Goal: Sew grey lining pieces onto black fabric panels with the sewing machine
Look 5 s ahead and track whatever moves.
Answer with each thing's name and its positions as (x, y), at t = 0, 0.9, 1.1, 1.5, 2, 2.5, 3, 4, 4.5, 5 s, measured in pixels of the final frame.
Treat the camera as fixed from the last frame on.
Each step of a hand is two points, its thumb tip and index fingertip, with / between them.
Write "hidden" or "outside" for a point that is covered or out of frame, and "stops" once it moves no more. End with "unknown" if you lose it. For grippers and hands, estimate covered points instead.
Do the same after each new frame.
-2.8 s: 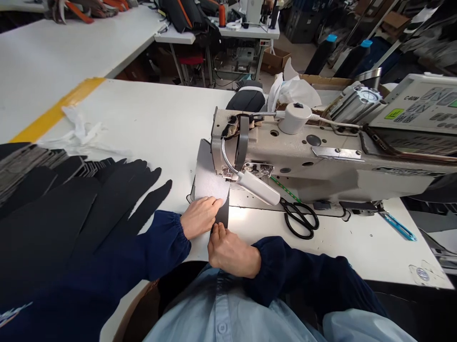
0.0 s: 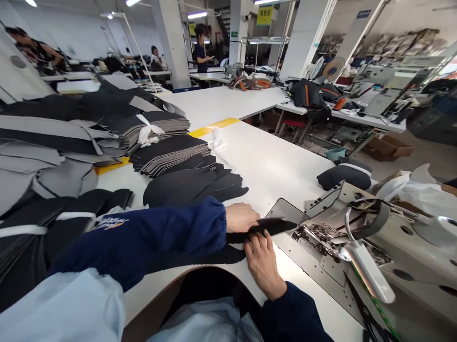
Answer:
black fabric panel with grey lining: (263, 228) (234, 204) (240, 192) (241, 224) (260, 222) (266, 220) (270, 219) (266, 230) (269, 221) (279, 208)
curved grey lining piece: hidden (192, 179) (181, 256) (205, 199) (238, 263) (245, 260) (251, 261) (267, 260) (278, 244) (283, 238)
left hand: (250, 219)/(246, 221) (193, 160)/(199, 137) (207, 247)/(221, 257) (213, 187)/(218, 180) (262, 241)/(271, 241) (278, 239)/(284, 236) (285, 240)/(289, 236) (249, 261)/(267, 267) (265, 247)/(275, 254) (276, 237)/(285, 238)
right hand: (252, 247)/(245, 244) (241, 224)/(239, 222) (248, 210)/(245, 210) (257, 249)/(253, 245) (254, 269)/(252, 264) (257, 272)/(255, 268) (261, 272)/(258, 267) (256, 289)/(253, 286) (265, 277)/(262, 277) (276, 258)/(272, 259)

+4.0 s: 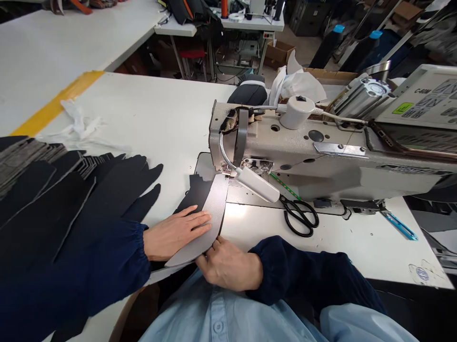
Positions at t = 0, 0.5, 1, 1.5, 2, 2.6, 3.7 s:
black fabric panel with grey lining: (194, 199) (195, 187) (199, 169) (199, 165) (200, 159) (194, 157) (192, 158)
curved grey lining piece: (208, 223) (214, 201) (216, 192) (218, 181) (219, 175) (203, 137) (195, 140)
left hand: (191, 239)/(211, 229) (203, 213)/(217, 211) (210, 196)/(220, 191) (202, 200)/(220, 194) (214, 190)/(217, 191) (224, 189)/(220, 191) (220, 183)/(223, 182)
right hand: (204, 258)/(204, 255) (211, 239)/(211, 239) (216, 214)/(216, 216) (216, 210)/(214, 211) (214, 209)/(212, 203) (211, 212)/(208, 204) (208, 206)/(211, 188)

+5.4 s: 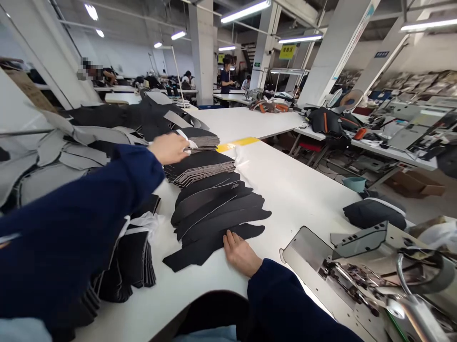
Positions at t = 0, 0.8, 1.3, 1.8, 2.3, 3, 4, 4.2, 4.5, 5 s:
long black fabric panel: (213, 244) (262, 284) (252, 284) (256, 287) (257, 288) (258, 290) (276, 311) (278, 312) (294, 301) (306, 289)
curved grey lining piece: hidden (247, 172) (277, 243) (285, 245) (287, 245) (289, 246) (291, 246) (293, 246) (295, 245) (304, 243)
left hand: (188, 151)/(187, 146) (241, 166)/(244, 163) (273, 270)/(296, 271) (297, 272)/(311, 273) (304, 274)/(316, 276) (303, 273)/(314, 274) (305, 272)/(315, 265) (306, 274)/(315, 264) (310, 270)/(319, 261) (308, 258)/(313, 258)
right hand: (228, 245)/(223, 236) (275, 282)/(265, 266) (272, 282)/(268, 272) (273, 281)/(267, 271) (274, 281)/(268, 275) (276, 283)/(271, 275) (285, 308)/(287, 284) (288, 311)/(289, 288) (296, 315)/(297, 297) (302, 310)/(304, 295)

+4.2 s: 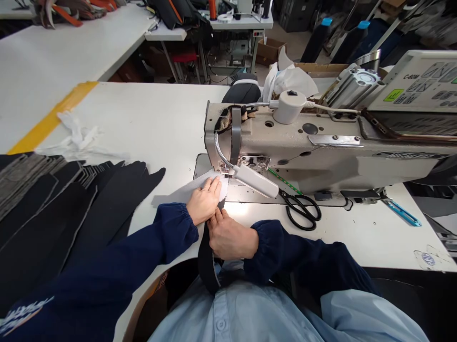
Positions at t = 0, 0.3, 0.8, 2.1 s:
long black fabric panel: (206, 249) (213, 229) (217, 211) (223, 205)
curved grey lining piece: (194, 188) (196, 184) (202, 176) (209, 177)
left hand: (214, 199)/(220, 183) (216, 193)/(221, 178) (209, 186)/(216, 180) (207, 207)/(217, 203)
right hand: (211, 241)/(208, 222) (215, 239)/(216, 222) (217, 231)/(219, 215) (218, 232)/(213, 224)

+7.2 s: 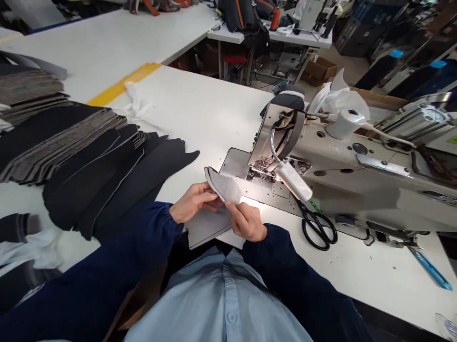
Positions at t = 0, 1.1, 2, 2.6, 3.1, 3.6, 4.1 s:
curved grey lining piece: (218, 204) (203, 218) (208, 229) (209, 236) (204, 234) stops
black-handled scissors: (313, 220) (313, 220) (313, 220) (283, 233) (242, 218) stops
left hand: (220, 194)/(222, 191) (210, 185)/(202, 195) (222, 193)/(216, 198) (222, 201)/(218, 206) (210, 198)/(214, 201) (209, 201)/(209, 207) (208, 201)/(211, 206)
right hand: (232, 214)/(221, 203) (225, 222)/(217, 222) (264, 232)/(261, 213) (286, 246)/(282, 226) (237, 231)/(242, 206) (244, 225)/(245, 203) (245, 223)/(247, 202)

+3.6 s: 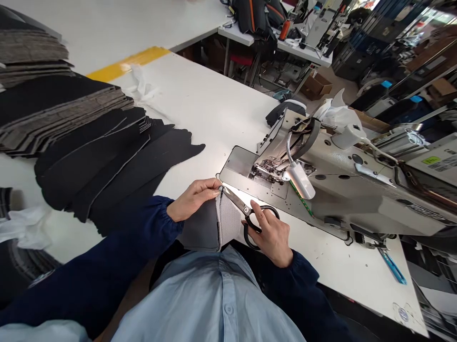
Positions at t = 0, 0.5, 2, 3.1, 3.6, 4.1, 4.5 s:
curved grey lining piece: (212, 222) (214, 222) (205, 231) (211, 248) (203, 235) (207, 239) (209, 239)
left hand: (221, 192)/(219, 198) (220, 191)/(220, 197) (222, 193)/(218, 197) (233, 206)/(225, 211) (215, 192)/(214, 198) (218, 194)/(215, 202) (222, 191)/(215, 200)

